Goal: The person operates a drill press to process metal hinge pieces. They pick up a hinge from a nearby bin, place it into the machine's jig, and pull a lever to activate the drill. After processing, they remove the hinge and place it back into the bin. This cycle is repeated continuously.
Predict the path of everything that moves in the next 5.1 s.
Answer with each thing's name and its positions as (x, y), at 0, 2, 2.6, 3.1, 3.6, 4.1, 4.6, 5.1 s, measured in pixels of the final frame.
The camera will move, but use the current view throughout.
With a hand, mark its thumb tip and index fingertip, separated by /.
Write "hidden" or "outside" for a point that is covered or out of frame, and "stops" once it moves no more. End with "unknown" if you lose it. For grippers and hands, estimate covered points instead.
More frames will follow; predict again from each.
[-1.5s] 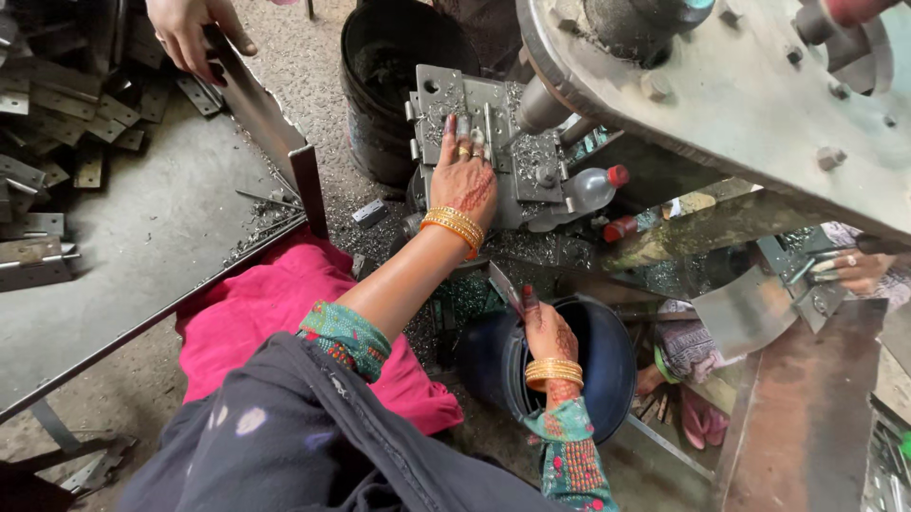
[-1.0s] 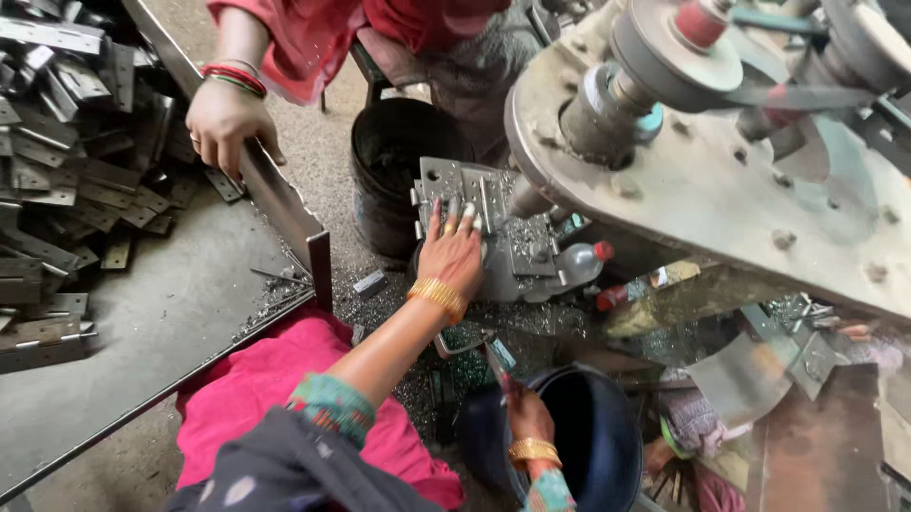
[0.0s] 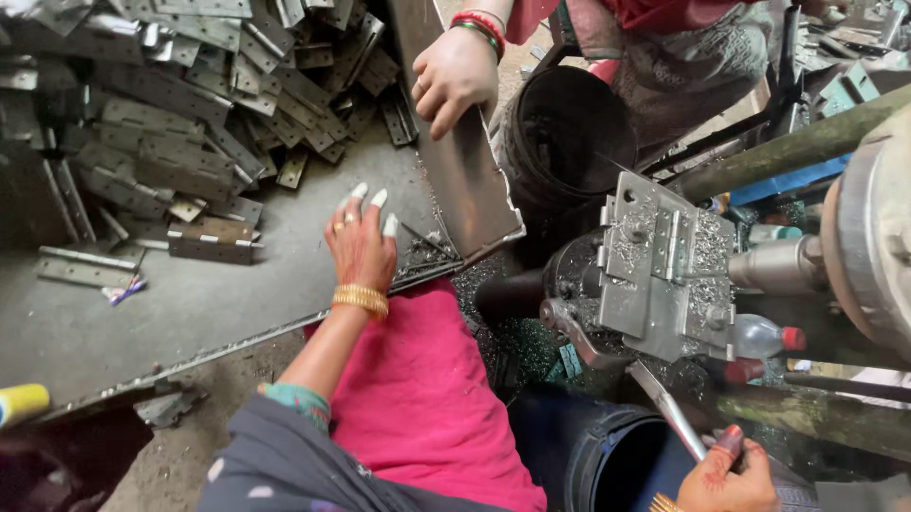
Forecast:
metal drill press lever: (666, 408) (661, 453) (659, 444) (639, 403) hidden hidden hidden hidden
left hand: (388, 228)/(377, 199) (398, 205)/(392, 178) (401, 201)/(393, 171) (401, 192)/(391, 172) (404, 194)/(393, 158) (403, 196)/(394, 160) (403, 200)/(394, 167) (337, 198)/(327, 185)
right hand: (730, 436)/(721, 444) (660, 438)/(675, 458) (611, 391)/(632, 404) (552, 314)/(579, 311) (485, 240)/(469, 211) (470, 174)/(432, 164) (483, 171)/(443, 164) (516, 233)/(492, 212)

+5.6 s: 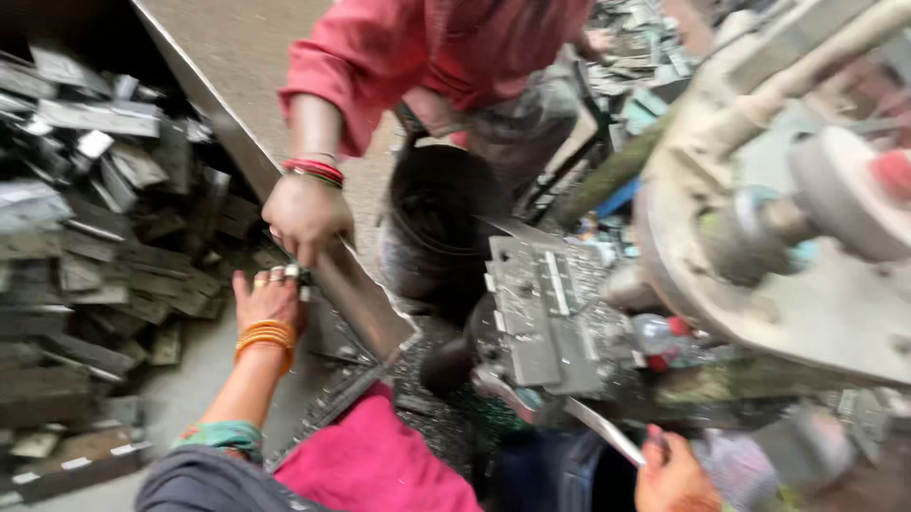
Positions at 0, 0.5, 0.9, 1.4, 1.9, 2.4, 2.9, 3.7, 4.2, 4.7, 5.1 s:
metal drill press lever: (605, 431) (633, 419) (651, 448) (641, 416) (613, 409) (630, 407) (648, 429) (607, 402) (571, 417) (581, 410) (572, 413)
steel butt hinge: (555, 282) (555, 282) (555, 282) (555, 282) (555, 282) (555, 282) (555, 282) (555, 282) (555, 282) (571, 226) hidden
steel butt hinge: hidden hidden hidden (327, 326) (419, 346) (600, 297) (602, 347) (584, 305) (582, 301) (577, 280) (568, 268)
left hand: (311, 293)/(308, 268) (343, 361)/(337, 340) (380, 275)/(381, 273) (311, 335)/(301, 328) (430, 349)/(431, 324) (577, 324)/(593, 290) (602, 398)/(586, 380) (595, 351)/(578, 353) (586, 340)/(572, 335) (561, 311)/(549, 314) (558, 302)/(549, 293)
right hand: (657, 429)/(670, 434) (677, 423)/(689, 432) (688, 455)/(693, 469) (666, 420)/(676, 427) (663, 421)/(674, 427) (654, 426)/(672, 426) (653, 430)/(664, 432) (626, 431)/(634, 424) (583, 436)/(582, 460) (602, 428)/(595, 447) (584, 434)/(585, 439)

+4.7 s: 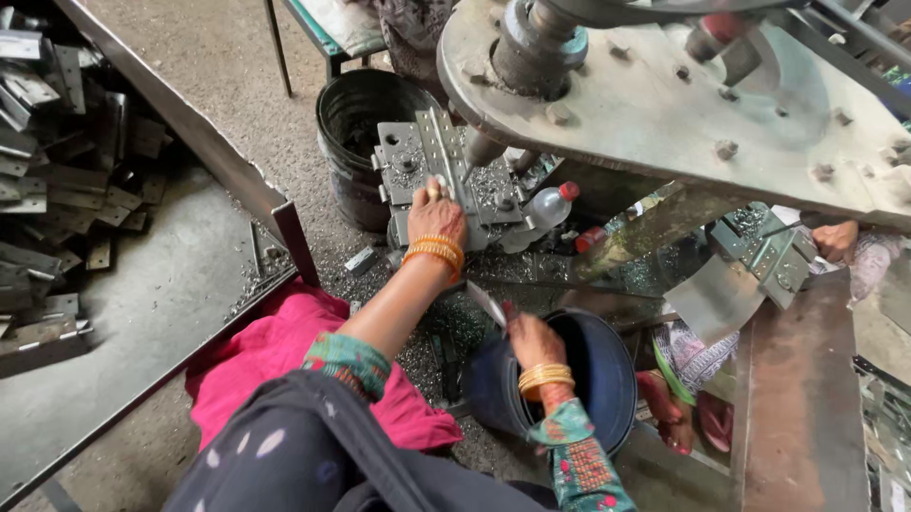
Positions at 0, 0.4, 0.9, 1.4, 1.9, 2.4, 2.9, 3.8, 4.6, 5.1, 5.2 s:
metal drill press lever: (487, 304) (484, 312) (482, 302) (513, 306) (497, 293) (486, 288) (494, 294) (489, 296) (504, 299) (530, 289) (531, 295)
steel butt hinge: (451, 182) (443, 173) (436, 166) (478, 208) (460, 213) (451, 194) (456, 182) (450, 156) (470, 167) stops
brownish steel hinge: (40, 346) (40, 346) (40, 346) (40, 346) (40, 346) (40, 346) (40, 346) (40, 346) (52, 355) (235, 308) (235, 308)
left hand: (441, 213)/(436, 220) (439, 206)/(433, 202) (444, 214)/(434, 211) (483, 223)/(476, 222) (465, 246)/(460, 241) (457, 220)/(451, 214) (460, 219)/(455, 219) (451, 194)/(443, 183) (75, 331)/(49, 319) (159, 298)/(148, 294) (80, 293)/(3, 294)
right hand: (503, 313)/(507, 335) (493, 325)/(502, 333) (502, 308)/(515, 303) (535, 274)/(540, 279) (509, 281)/(524, 281) (509, 298)/(529, 283) (517, 309)/(520, 325) (507, 308)/(523, 334) (549, 278)/(561, 288) (572, 279)/(579, 288) (571, 279)/(579, 288)

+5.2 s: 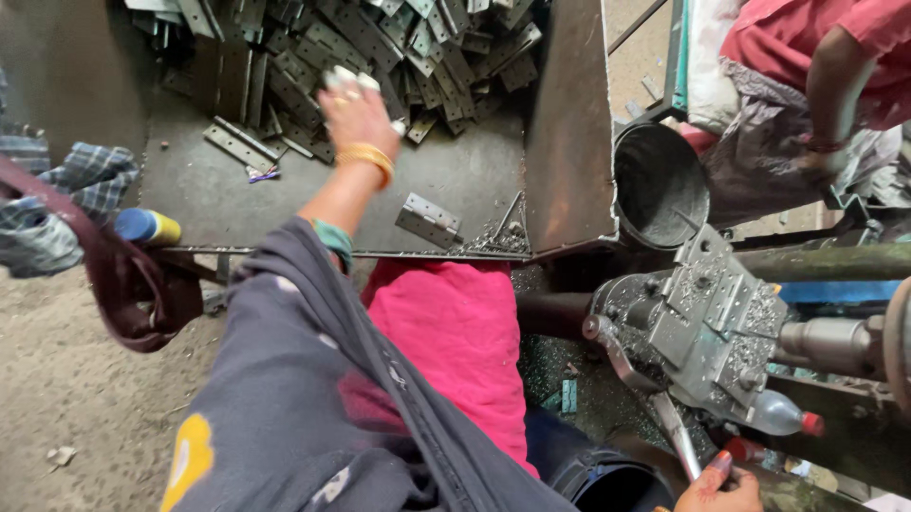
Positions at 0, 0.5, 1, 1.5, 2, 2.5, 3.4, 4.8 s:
metal drill press lever: (676, 434) (680, 433) (673, 425) (689, 416) (701, 432) outside stops
steel butt hinge: hidden hidden hidden (433, 185) (429, 230) (482, 260) (563, 418) (494, 329)
shiny steel hinge: hidden (402, 157) (571, 281) stops
dark steel hinge: hidden (314, 110) (318, 121) (454, 280) stops
left hand: (391, 119)/(356, 80) (450, 205)/(422, 168) (368, 157)/(342, 110) (416, 195)/(413, 197) (412, 223)/(405, 225) (453, 266)/(458, 248) (540, 410)/(547, 402) (479, 322)/(486, 321)
right hand: (724, 458)/(719, 469) (726, 446)/(723, 463) (715, 444)/(712, 462) (708, 435)/(713, 452) (705, 441)/(715, 455) (642, 409)/(653, 392) (581, 415)/(593, 400) outside

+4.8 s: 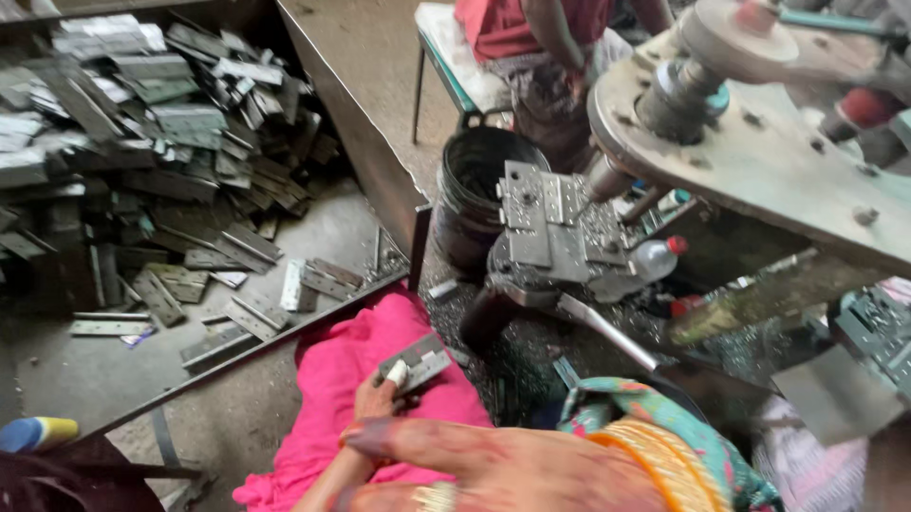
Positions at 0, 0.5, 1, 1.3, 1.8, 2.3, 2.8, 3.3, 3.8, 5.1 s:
metal drill press lever: (601, 329) (547, 341) (611, 344) (575, 333) (584, 338) (569, 352) (558, 370) (563, 363) (573, 346) (594, 334)
steel butt hinge: (416, 364) (400, 354) (576, 292) (553, 254) (561, 240) (560, 237) (558, 241) (558, 230) (557, 212) (593, 248)
left hand: (398, 366)/(407, 363) (385, 364)/(391, 350) (589, 326)/(575, 307) (561, 289)/(551, 268) (568, 276)/(553, 270) (561, 277)/(548, 271) (561, 276)/(551, 266) (556, 255)/(551, 242) (556, 241)/(552, 230) (597, 273)/(596, 266)
right hand: outside/(351, 465) (552, 357)/(562, 331) (617, 359)/(623, 335) (589, 348)/(597, 344) (594, 363)/(607, 355) (567, 370)/(581, 390) (562, 372)/(575, 386) (559, 374)/(567, 389) (576, 368)/(588, 369) (617, 314)/(633, 312)

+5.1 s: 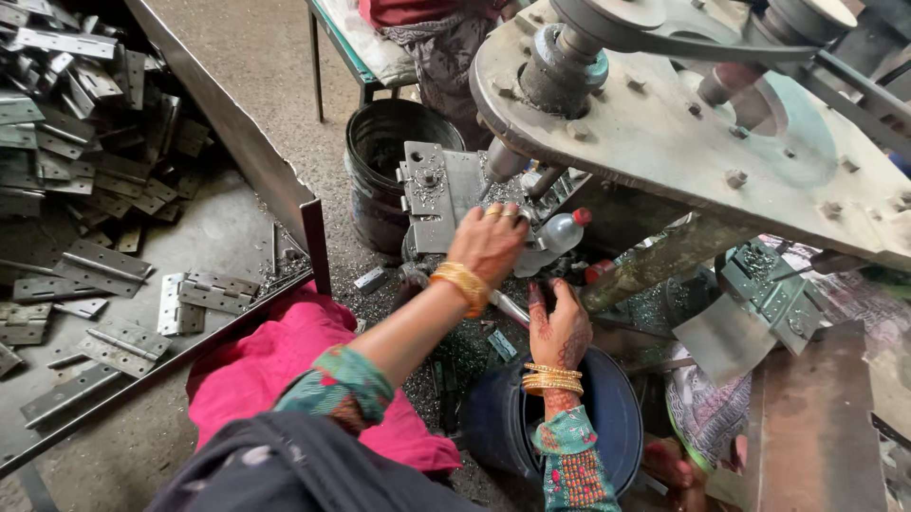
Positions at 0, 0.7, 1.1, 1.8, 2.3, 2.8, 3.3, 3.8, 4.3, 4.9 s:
metal drill press lever: (510, 307) (506, 305) (498, 322) (493, 333) (501, 319) (493, 329) (517, 310) (507, 305) (506, 301) (515, 295)
steel butt hinge: (501, 213) (469, 220) (470, 215) (469, 214) (471, 187) (464, 172) stops
brownish steel hinge: (219, 292) (219, 292) (219, 292) (219, 292) (219, 292) (219, 292) (219, 292) (210, 296) (210, 296) (478, 262)
left hand: (510, 238)/(510, 231) (487, 256)/(469, 248) (481, 247)/(466, 240) (477, 234)/(464, 232) (470, 219)/(460, 225) (471, 214)/(456, 201) (297, 263)/(291, 253) (228, 301)/(227, 274) (225, 311)/(214, 298) (493, 279)/(485, 241)
right hand: (531, 282)/(548, 277) (506, 298)/(524, 296) (494, 338)/(515, 352) (508, 346)/(509, 361) (519, 331)/(521, 355) (514, 334)/(518, 366) (560, 298)/(561, 304) (531, 276)/(548, 290) (529, 277)/(545, 287) (514, 309)/(517, 266)

